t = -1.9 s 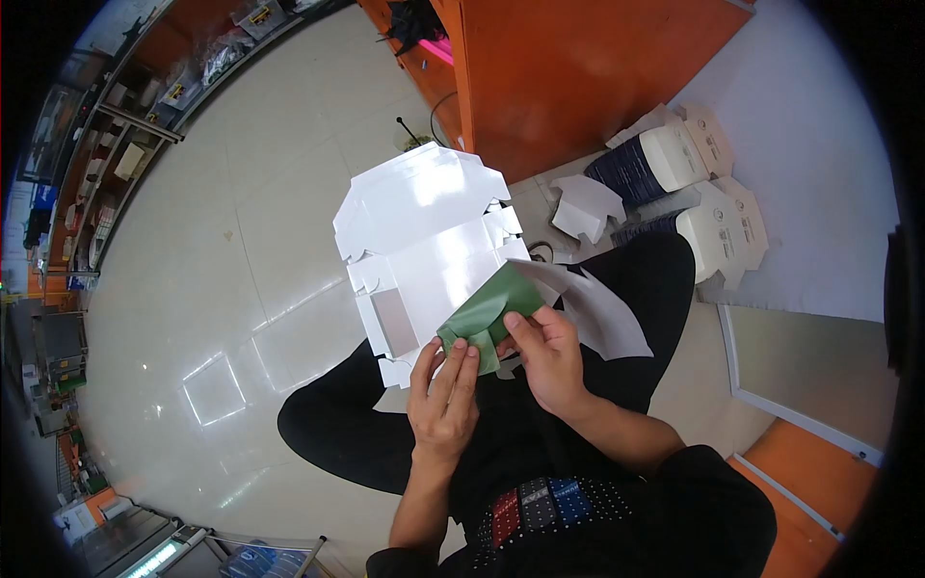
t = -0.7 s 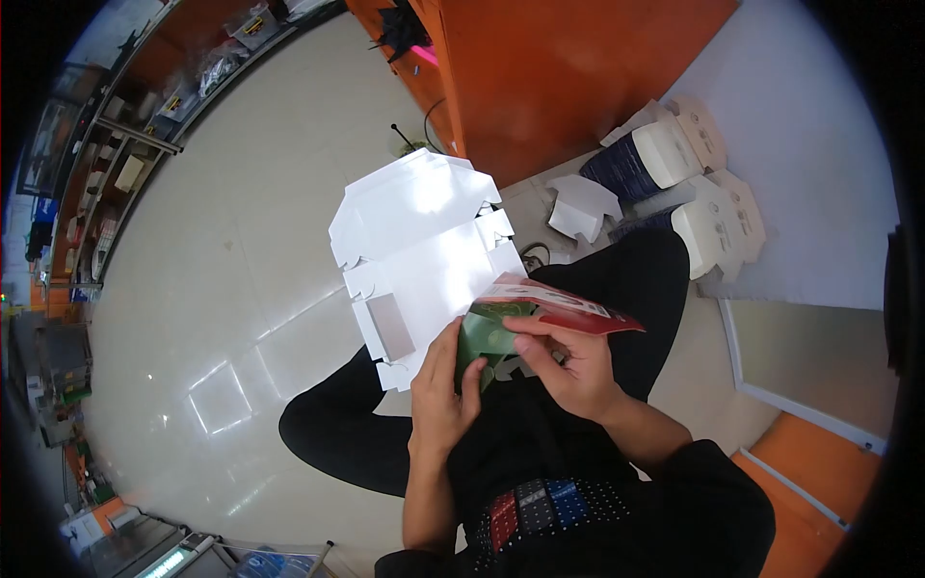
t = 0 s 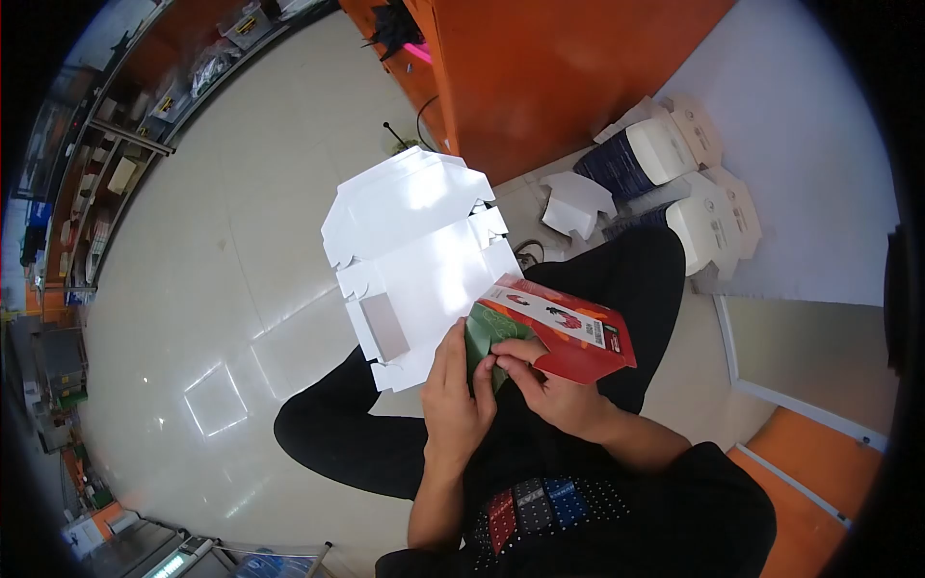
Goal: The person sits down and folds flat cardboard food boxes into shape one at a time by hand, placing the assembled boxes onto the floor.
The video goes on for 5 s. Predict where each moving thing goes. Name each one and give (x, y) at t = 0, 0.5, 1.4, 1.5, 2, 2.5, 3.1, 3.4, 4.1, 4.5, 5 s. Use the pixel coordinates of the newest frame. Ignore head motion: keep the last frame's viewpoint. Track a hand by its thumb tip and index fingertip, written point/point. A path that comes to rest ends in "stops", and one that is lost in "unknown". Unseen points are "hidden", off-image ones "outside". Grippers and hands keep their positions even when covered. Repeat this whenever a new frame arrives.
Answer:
red and green cardboard food box: (543, 324) (536, 222) (573, 199) stops
red and green cardboard food box: (415, 260) (415, 260) (415, 260) (415, 264) (407, 274) (393, 289) (379, 291) (389, 274) (422, 281) (424, 284) (440, 258)
left hand: (487, 356)/(464, 319) (407, 320)/(402, 301) (390, 341)/(369, 327) (393, 340)/(373, 325) (366, 343)/(360, 338) (341, 369)/(344, 363) (325, 374)/(327, 367) (279, 392)/(283, 379) (433, 344)/(409, 326) (473, 304)/(452, 292) (435, 287)/(434, 277)
right hand: (503, 361)/(505, 345) (544, 298)/(530, 282) (514, 283)/(520, 257) (509, 289)/(520, 256) (506, 296)/(520, 249) (501, 304)/(515, 259) (486, 333)/(482, 293) (496, 346)/(482, 315) (471, 329)/(463, 303) (493, 325)/(489, 304) (528, 368)/(516, 317)

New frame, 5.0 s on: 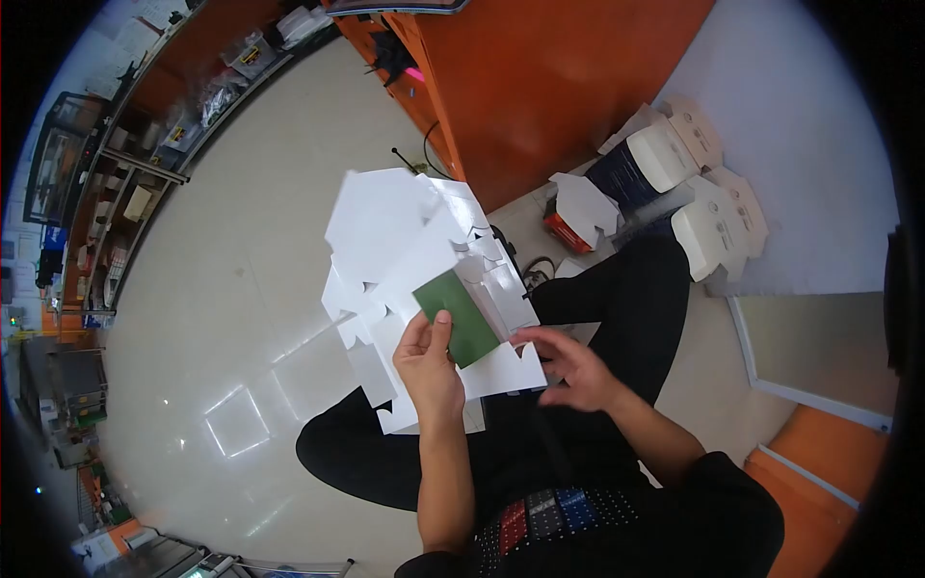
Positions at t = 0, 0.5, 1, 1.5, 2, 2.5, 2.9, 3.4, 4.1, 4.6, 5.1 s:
red and green cardboard food box: (434, 289) (415, 334) (414, 344) (419, 363) (401, 374) (407, 358) (386, 381) (392, 351) (417, 403) (429, 396) (439, 390)
left hand: (441, 311)/(441, 301) (398, 354)/(414, 324) (381, 368)/(407, 338) (385, 379)/(417, 347) (402, 399)/(428, 368) (418, 401)/(438, 364) (450, 381)/(464, 360) (488, 370)/(480, 351) (462, 380)/(456, 344) (457, 378)/(455, 342) (433, 392)/(446, 347)
right hand: (532, 384)/(519, 336) (514, 377)/(488, 372) (516, 384)/(503, 389) (523, 400)/(511, 405) (516, 399)/(499, 401) (508, 383)/(519, 351) (503, 362)/(518, 357) (475, 387)/(465, 374) (482, 399)/(473, 383) (487, 390)/(479, 381) (483, 391)/(477, 363)

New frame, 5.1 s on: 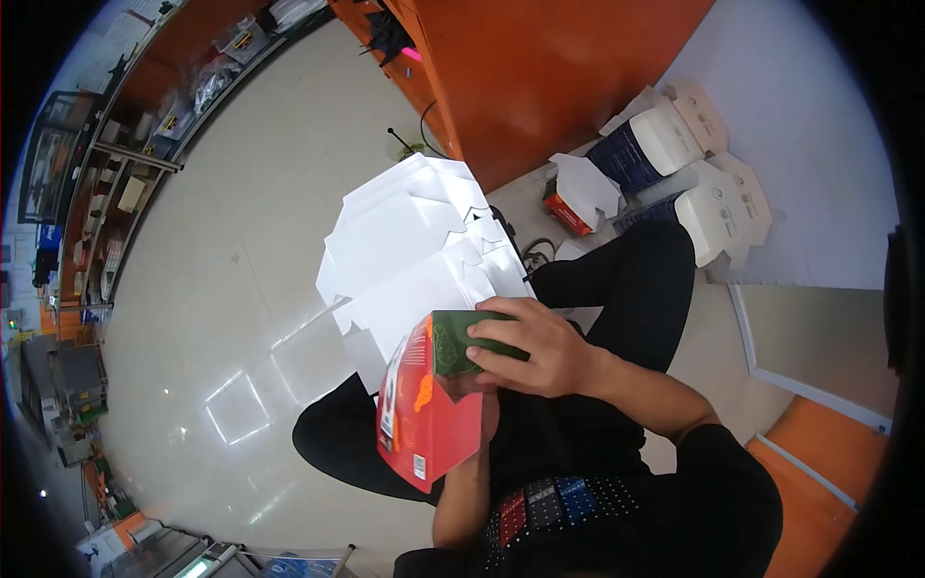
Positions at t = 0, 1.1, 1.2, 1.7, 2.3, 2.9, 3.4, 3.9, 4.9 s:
red and green cardboard food box: (438, 379) (478, 293) (482, 298) (474, 293) (482, 315) (512, 310) (514, 311) (517, 316) (524, 186)
left hand: (432, 382)/(445, 334) (420, 379)/(403, 326) (425, 384)/(415, 330) (422, 397)/(418, 361) (444, 378)/(439, 354) (481, 348)/(450, 310) (467, 345)/(447, 311) (470, 355)/(450, 324) (417, 338)/(419, 316)
right hand: (484, 380)/(478, 352) (516, 338)/(522, 324) (495, 337)/(484, 320) (441, 310)/(429, 300) (461, 335)/(459, 324) (505, 322)/(508, 288) (510, 328)/(497, 306) (516, 338)/(505, 315) (568, 282)/(552, 267)

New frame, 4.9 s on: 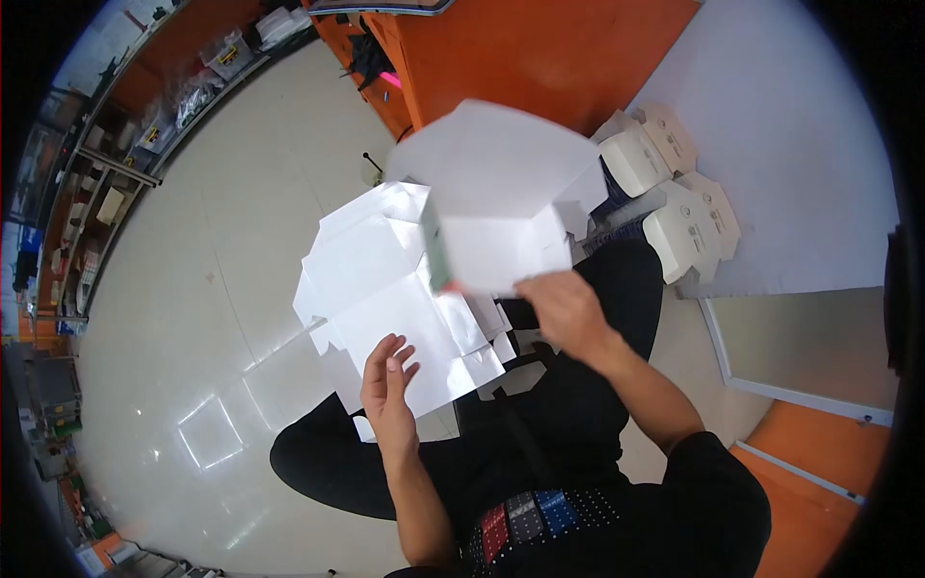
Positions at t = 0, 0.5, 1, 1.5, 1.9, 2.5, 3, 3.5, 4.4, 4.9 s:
red and green cardboard food box: (494, 210) (546, 212) stops
red and green cardboard food box: (387, 303) (393, 309) (386, 309) (385, 309) (383, 304) (387, 302) (386, 329) (353, 362) (348, 379) (373, 385)
left hand: (391, 357)/(393, 336) (363, 388)/(334, 382) (363, 388)/(339, 374) (368, 389)/(344, 374) (412, 377)/(379, 359) (429, 305)/(419, 303) (388, 345)/(381, 326) (362, 406)/(359, 376) (368, 418)/(387, 380) (419, 411)/(417, 384)
right hand: (538, 301)/(522, 287) (518, 305)/(518, 279) (469, 335)/(472, 306) (464, 347)/(460, 312) (446, 363)/(437, 328) (477, 364)/(479, 320) (483, 415)/(479, 382) (473, 443)/(443, 438) (467, 423)/(440, 407) (465, 409)/(450, 392)

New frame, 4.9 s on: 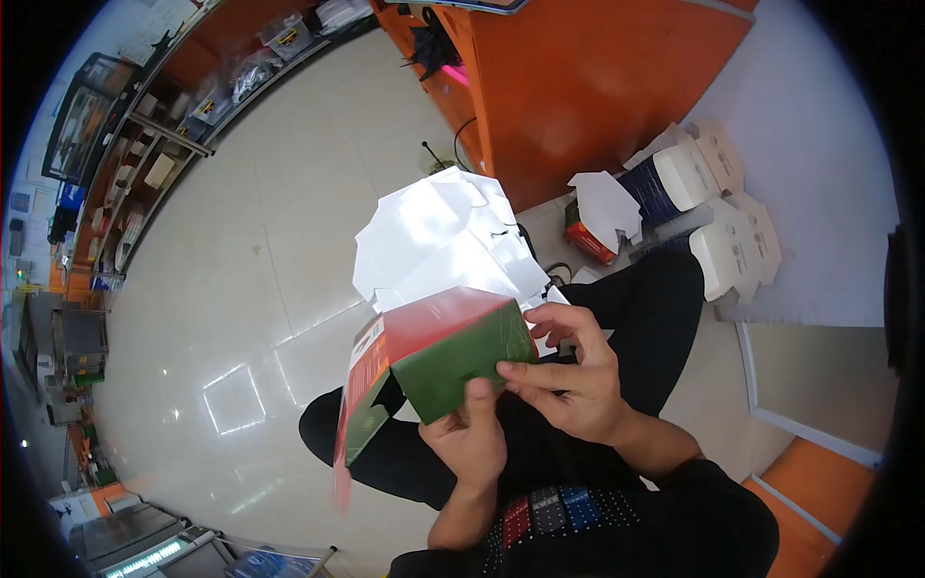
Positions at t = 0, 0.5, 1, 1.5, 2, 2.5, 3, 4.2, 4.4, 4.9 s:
red and green cardboard food box: (426, 354) (396, 381) (398, 353) (421, 387) (425, 387) (440, 385) (475, 307) (526, 319) (528, 324) (541, 338)
left hand: (469, 381)/(470, 356) (481, 386)/(464, 364) (494, 380)/(464, 350) (480, 373)/(446, 334) (504, 383)/(458, 342) (492, 396)/(449, 343) (487, 363)/(440, 325) (451, 390)/(470, 366) (453, 387)/(472, 365) (474, 387)/(483, 362)
right hand: (512, 386)/(502, 365) (469, 431)/(445, 435) (475, 404)/(452, 407) (467, 404)/(455, 398) (471, 420)/(463, 405) (486, 404)/(468, 378) (545, 285)/(549, 270) (508, 316)/(498, 300) (514, 322)/(499, 312) (525, 349)/(509, 341)

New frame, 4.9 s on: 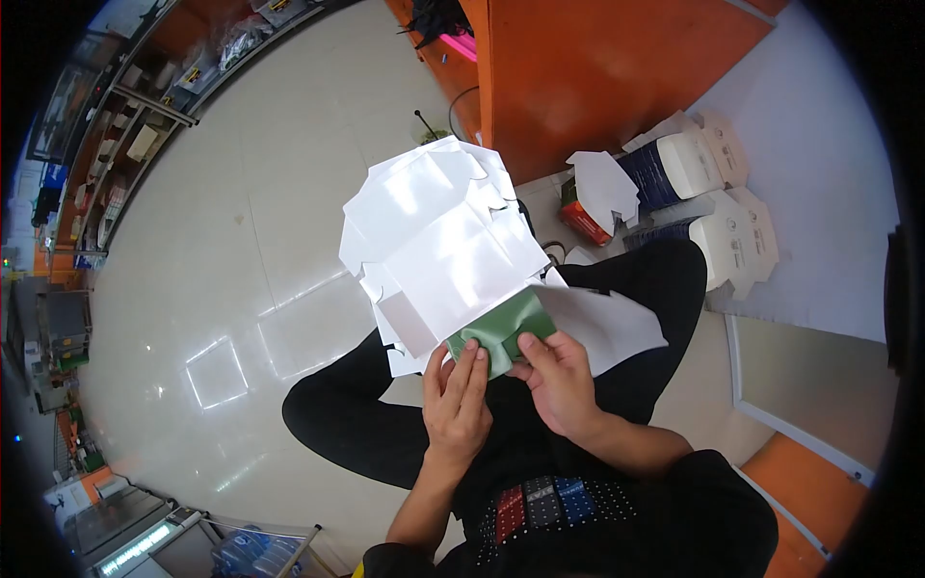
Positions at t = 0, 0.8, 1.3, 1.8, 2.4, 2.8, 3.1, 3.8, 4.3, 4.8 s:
red and green cardboard food box: (542, 325) (545, 321) (543, 327) (539, 334) (624, 155) (608, 193) stops
red and green cardboard food box: (434, 250) (434, 250) (434, 250) (434, 250) (444, 257) (442, 258) (442, 256) (446, 250) (458, 247) (474, 266)
left hand: (470, 376)/(481, 350) (502, 352)/(491, 308) (497, 358)/(485, 317) (506, 363)/(483, 328) (425, 337)/(398, 322) (417, 340)/(388, 324) (439, 331)/(404, 311) (510, 268)/(460, 246) (496, 253)/(484, 248) (472, 283)/(472, 260)
right hand: (528, 337)/(510, 328) (564, 328)/(554, 298) (555, 341)/(548, 324) (530, 372)/(547, 341) (642, 169)/(650, 148) (566, 226)/(568, 211) (529, 269)/(536, 239) (513, 319)/(517, 274) (549, 311)/(566, 269) (535, 338)/(521, 317)

